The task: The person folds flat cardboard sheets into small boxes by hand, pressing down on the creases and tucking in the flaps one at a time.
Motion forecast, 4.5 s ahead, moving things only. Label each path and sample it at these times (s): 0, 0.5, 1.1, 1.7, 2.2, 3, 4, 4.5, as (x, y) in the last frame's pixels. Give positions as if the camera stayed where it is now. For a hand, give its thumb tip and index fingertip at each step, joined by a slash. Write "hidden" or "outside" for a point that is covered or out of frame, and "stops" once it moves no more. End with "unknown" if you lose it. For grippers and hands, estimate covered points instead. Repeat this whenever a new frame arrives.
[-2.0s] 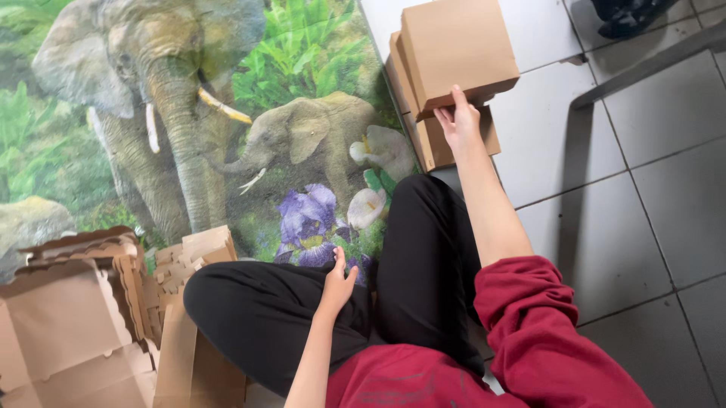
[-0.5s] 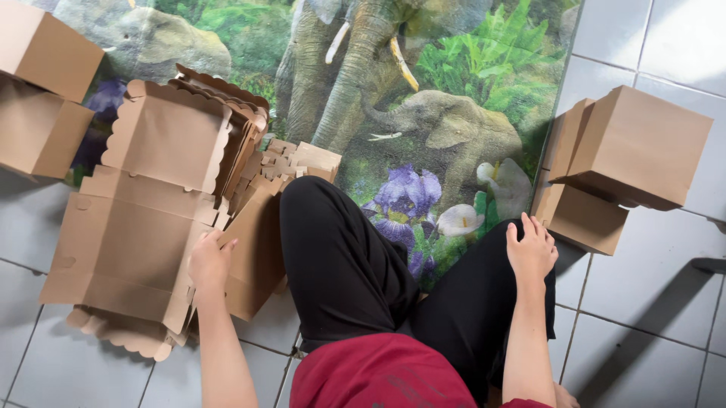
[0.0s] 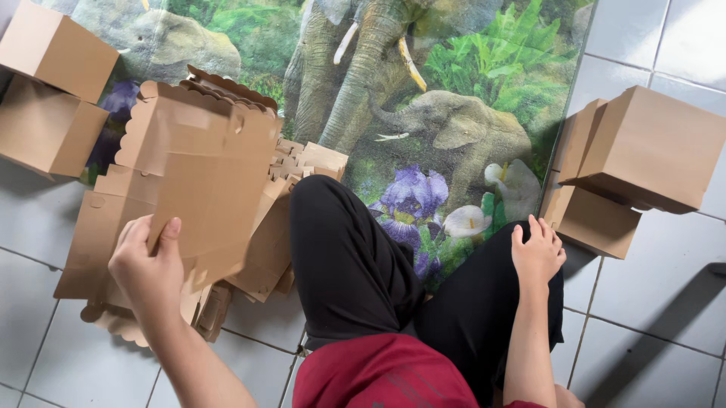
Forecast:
small scalloped cardboard box sheet: (216, 193) (437, 238) (446, 209) (445, 178) (443, 177) (441, 181) (453, 176) (456, 177)
left hand: (174, 219)/(166, 232) (396, 218)/(397, 210) (410, 226)/(388, 198) (402, 214)/(390, 194) (413, 228)/(399, 200) (416, 231)/(395, 201) (404, 209)/(399, 197) (385, 202)/(388, 204)
right hand: (520, 228)/(531, 217) (483, 263)/(442, 248) (463, 247)/(468, 232) (441, 224)/(444, 208) (430, 225)/(466, 192) (436, 217)/(464, 196) (469, 205)/(464, 218) (483, 199)/(480, 206)

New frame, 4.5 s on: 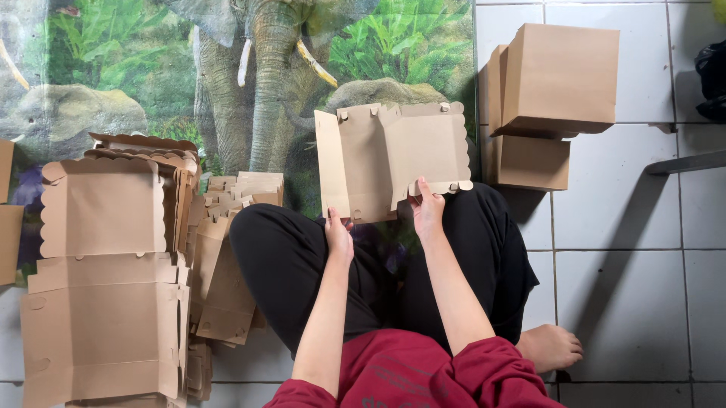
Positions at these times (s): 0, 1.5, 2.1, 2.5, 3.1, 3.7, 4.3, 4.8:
small scalloped cardboard box sheet: (391, 161) (385, 157) (432, 83) (395, 56) (379, 155) stops
left hand: (332, 207)/(337, 207) (338, 204)/(342, 206) (349, 203)/(354, 200) (348, 203)/(354, 199) (374, 221)/(382, 205) (379, 225)/(379, 201) stops
right hand: (419, 176)/(421, 182) (418, 177)/(421, 183) (452, 95)/(454, 97) (423, 137)/(428, 129) (404, 186)/(420, 176) (404, 203)/(406, 170) (409, 215)/(400, 182) (406, 227)/(399, 194)

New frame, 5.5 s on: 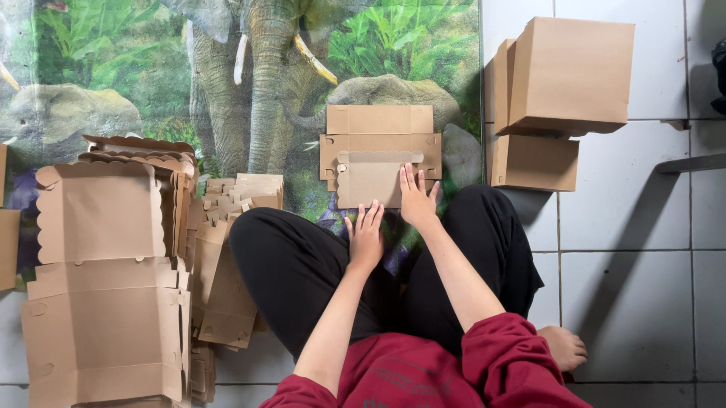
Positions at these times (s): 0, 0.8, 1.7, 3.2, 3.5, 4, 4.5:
left hand: (382, 232)/(382, 206) (383, 231)/(382, 205) (352, 223)/(336, 201) (372, 231)/(367, 210) (386, 242)/(366, 209) stops
right hand: (412, 207)/(404, 170) (410, 230)/(402, 194) (405, 234)/(401, 205) (380, 230)/(360, 201) (378, 214)/(359, 188) (369, 204)/(358, 170) (366, 209)/(358, 185)

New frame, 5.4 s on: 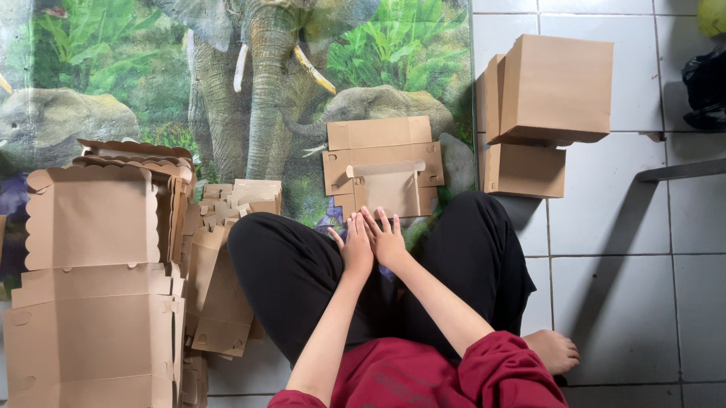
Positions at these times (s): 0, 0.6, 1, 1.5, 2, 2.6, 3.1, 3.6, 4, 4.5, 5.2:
left hand: (358, 231)/(359, 214) (361, 237)/(360, 211) (360, 236)/(361, 212) (361, 234)/(361, 214) (358, 242)/(360, 213) (359, 242)/(361, 213) (360, 241)/(362, 212) (360, 244)/(362, 213) (363, 243)/(369, 211) (374, 239)/(366, 214) (378, 243)/(376, 213)
right hand: (371, 235)/(359, 215) (361, 211)/(354, 191) (362, 213)/(355, 191) (387, 237)/(366, 219) (421, 190)/(423, 175) (414, 199)/(405, 168) (416, 192)/(408, 159) (414, 202)/(406, 168) (413, 208)/(405, 175) (410, 200)/(394, 181) (404, 195)/(395, 187)

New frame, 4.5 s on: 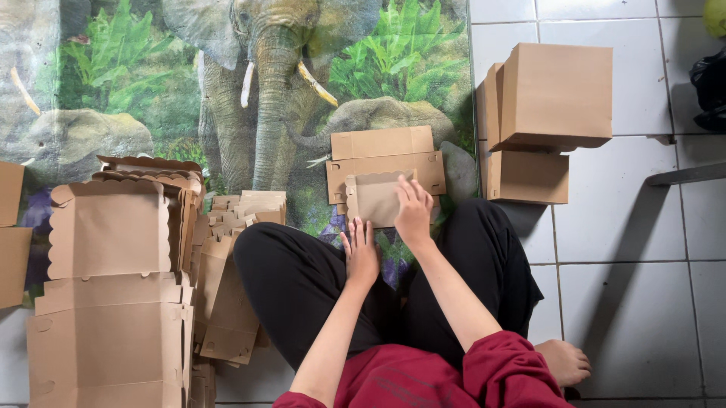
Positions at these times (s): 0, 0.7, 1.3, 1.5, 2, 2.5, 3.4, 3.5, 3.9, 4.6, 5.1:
right hand: (412, 208)/(395, 190) (406, 203)/(397, 196) (361, 209)/(338, 188) (360, 199)/(342, 186) (362, 217)/(360, 180) (363, 219)/(371, 172) (424, 185)/(421, 172) (411, 188)/(403, 175) (401, 199)/(386, 174) (388, 208)/(386, 185) (382, 208)/(377, 182)

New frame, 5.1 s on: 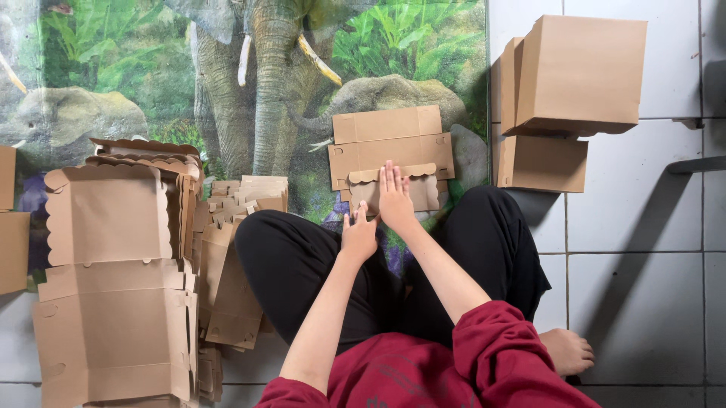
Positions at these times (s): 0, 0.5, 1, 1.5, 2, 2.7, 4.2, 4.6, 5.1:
small scalloped cardboard box sheet: (390, 160) (391, 159) (389, 159) (389, 158) (387, 157) (388, 158) (387, 162) (385, 178) (375, 143)
left hand: (376, 238)/(382, 214) (373, 235)/(378, 219) (372, 242)/(381, 219) (374, 243)/(380, 213) (371, 245)/(379, 212) (372, 240)/(379, 211) (370, 254)/(376, 213) (330, 234)/(305, 219) (346, 221)/(320, 205)
right hand: (386, 195)/(382, 167) (365, 206)/(357, 174) (382, 209)/(372, 174) (408, 202)/(401, 169) (413, 201)/(411, 164) (411, 194)/(410, 159) (410, 201)/(428, 187) (433, 177)/(431, 178) (446, 132)/(457, 113)

